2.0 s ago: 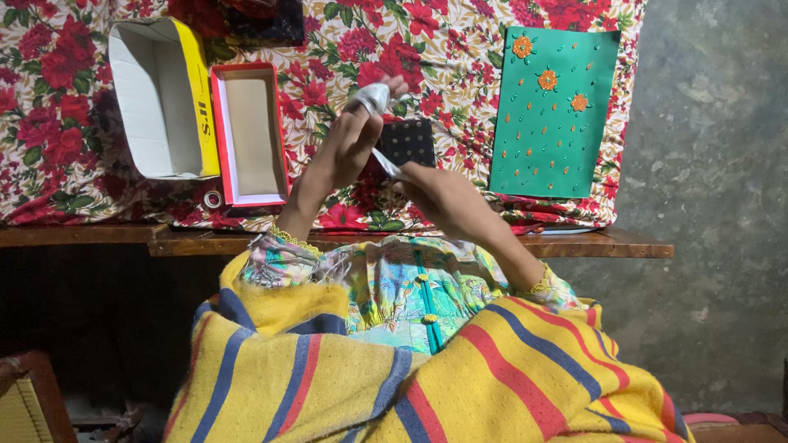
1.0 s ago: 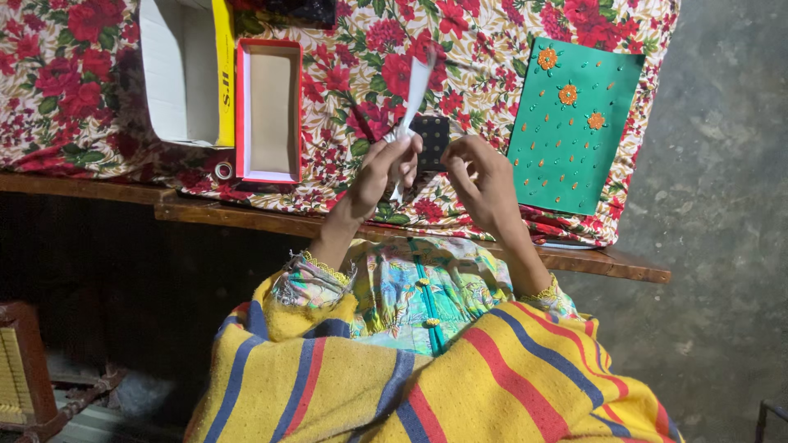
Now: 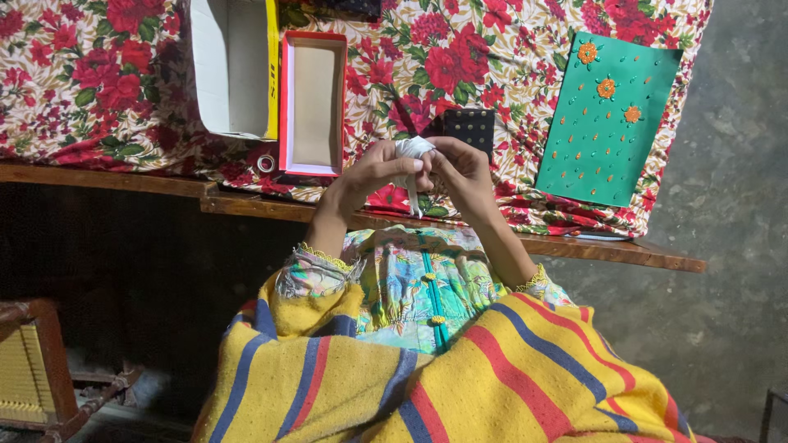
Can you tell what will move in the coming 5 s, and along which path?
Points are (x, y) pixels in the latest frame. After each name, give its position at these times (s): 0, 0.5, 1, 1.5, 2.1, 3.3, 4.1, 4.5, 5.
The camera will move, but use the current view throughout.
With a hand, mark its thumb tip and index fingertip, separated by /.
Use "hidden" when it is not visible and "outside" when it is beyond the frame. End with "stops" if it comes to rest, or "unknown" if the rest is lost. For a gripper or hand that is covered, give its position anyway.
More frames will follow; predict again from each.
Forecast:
white ribbon: (414, 150) (380, 148) (351, 139) (322, 80) (311, 14) outside outside hidden hidden
black polka-dot wrapped gift box: (468, 133) (468, 133) (468, 133) (468, 133) (468, 133) (468, 133) (468, 133) (468, 133) (460, 153)
left hand: (418, 163)/(429, 166) (357, 160)/(366, 173) (324, 144)/(340, 152) (281, 67)/(287, 58) outside outside (295, 102)/(319, 100) (406, 171)/(398, 137) (416, 191)/(400, 161)
right hand: (432, 152)/(421, 143) (386, 147)/(376, 133) (348, 142)/(339, 135) (314, 68)/(308, 60) (307, 2)/(311, 2) (328, 36)/(326, 27) (342, 126)/(343, 110) (420, 129)/(394, 132) (466, 166)/(461, 160)

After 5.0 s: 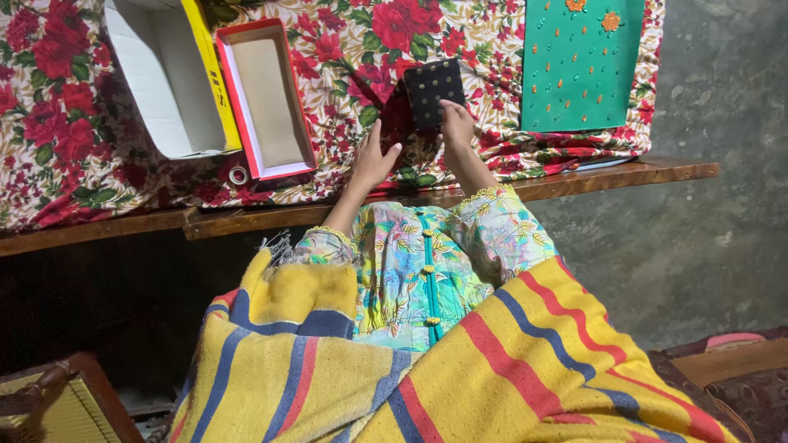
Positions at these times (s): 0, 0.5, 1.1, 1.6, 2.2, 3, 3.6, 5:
black polka-dot wrapped gift box: (435, 94) (409, 99) (408, 98) (412, 88) (416, 83) (427, 58) (438, 50) (434, 55)
left hand: (398, 146)/(375, 118) (382, 107)/(364, 98) (395, 106)/(372, 95) (389, 99)/(380, 85) (396, 108)/(368, 72) (406, 126)/(404, 104) (417, 121)/(356, 37) (409, 119)/(417, 82)
right hand: (446, 107)/(441, 102) (450, 104)/(448, 94) (431, 90)/(437, 85) (444, 65)/(432, 79) (443, 81)/(444, 67) (461, 52)/(470, 28) (486, 41)/(485, 9) (482, 17)/(440, 25)

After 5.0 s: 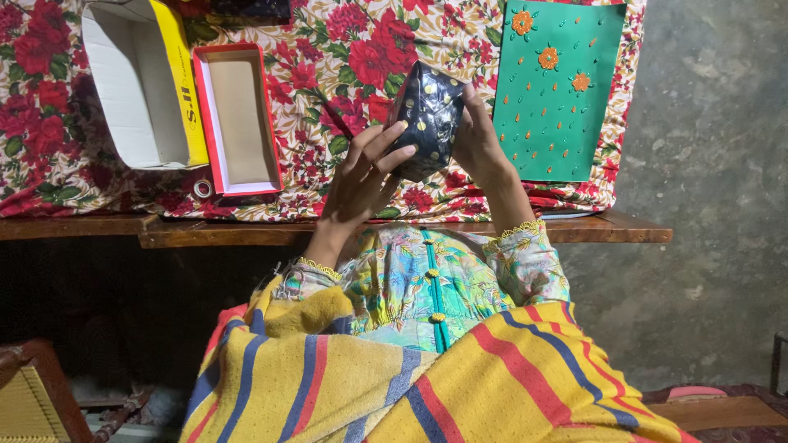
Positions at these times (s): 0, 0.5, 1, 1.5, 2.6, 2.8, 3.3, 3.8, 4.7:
black polka-dot wrapped gift box: (426, 121) (406, 136) (419, 140) (423, 125) stops
left hand: (400, 172)/(408, 148) (406, 177)/(385, 119) (406, 185)/(395, 147) (406, 134)/(390, 94) (412, 153)/(415, 105) (404, 153)/(415, 106) (411, 153)/(414, 106) (408, 153)/(413, 105) (403, 163)/(416, 114)
right hand: (472, 91)/(434, 88) (430, 123)/(423, 103) (420, 141)/(443, 101) (442, 130)/(442, 118) (422, 142)/(415, 123) (419, 145)/(419, 138) (423, 146)/(415, 117) (421, 146)/(421, 139) (420, 136)/(442, 124)

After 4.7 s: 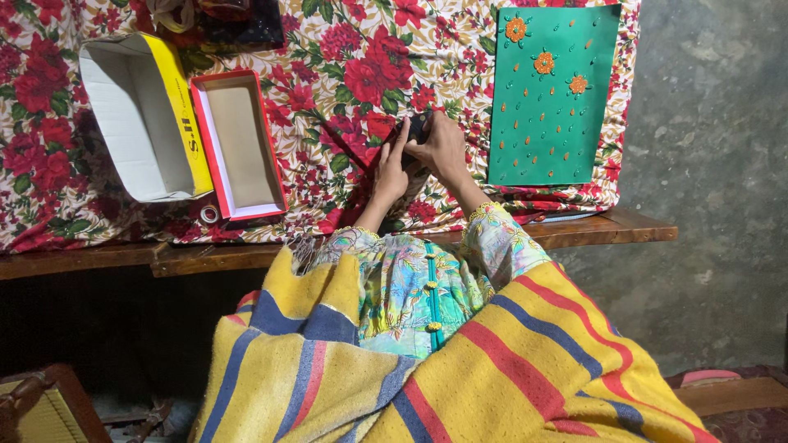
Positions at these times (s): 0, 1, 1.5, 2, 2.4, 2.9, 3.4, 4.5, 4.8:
left hand: (396, 170)/(406, 122) (426, 166)/(409, 122) (407, 174)/(406, 122) (412, 170)/(408, 122) (408, 173)/(406, 122) (423, 165)/(407, 122) (397, 179)/(408, 125) stops
right hand: (410, 143)/(432, 129) (422, 141)/(436, 131) (413, 146)/(438, 127) (414, 147)/(435, 125) (416, 148)/(437, 127) (421, 144)/(435, 129) (411, 151)/(410, 146) (407, 156)/(411, 146) (411, 148)/(417, 144)

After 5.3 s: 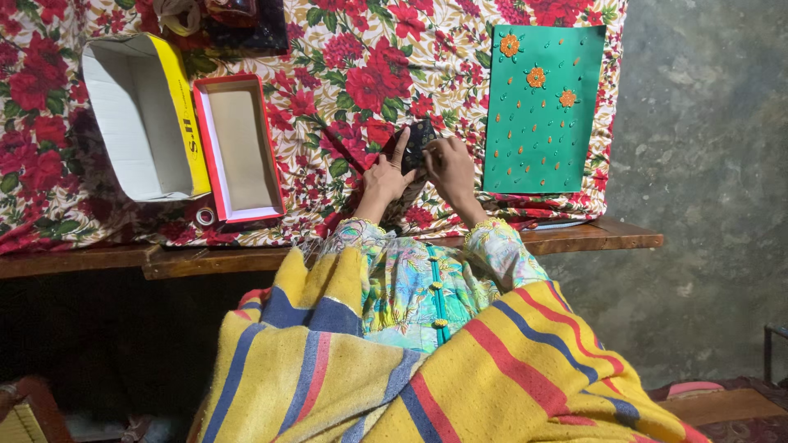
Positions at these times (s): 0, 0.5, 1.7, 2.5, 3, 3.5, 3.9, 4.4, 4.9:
left hand: (416, 173)/(403, 129) (392, 185)/(406, 132) (407, 182)/(406, 132) (418, 176)/(403, 132) (403, 183)/(400, 136) (406, 181)/(400, 135) (411, 179)/(402, 133) (416, 178)/(403, 133) (420, 177)/(403, 133)
right hand: (425, 152)/(431, 149) (410, 156)/(413, 151) (418, 155)/(421, 150) (420, 161)/(430, 155) (410, 152)/(421, 152) (403, 158)/(419, 150) (414, 154)/(422, 155) (418, 152)/(426, 153) (425, 151)/(434, 152)

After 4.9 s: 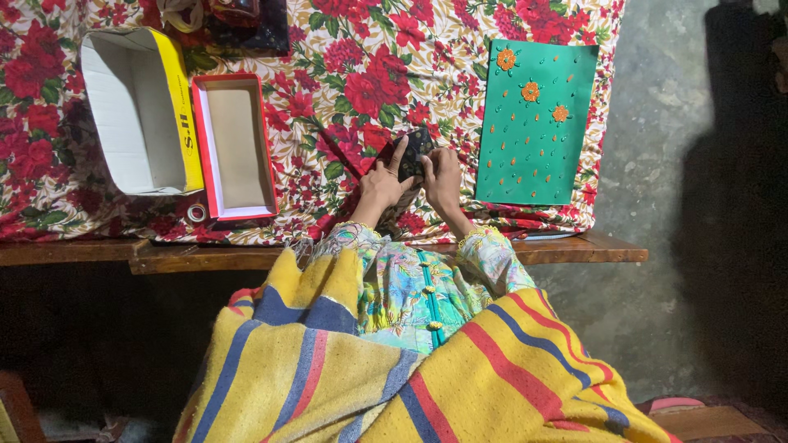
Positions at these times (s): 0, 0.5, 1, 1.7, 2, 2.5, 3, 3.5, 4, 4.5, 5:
left hand: (417, 181)/(402, 137) (420, 180)/(402, 138) (419, 180)/(402, 139) (415, 181)/(401, 134) (424, 175)/(426, 138) (413, 181)/(422, 145) (415, 179)/(423, 145) (415, 179)/(422, 144) (415, 177)/(420, 143) (413, 177)/(411, 152) (412, 176)/(408, 154)

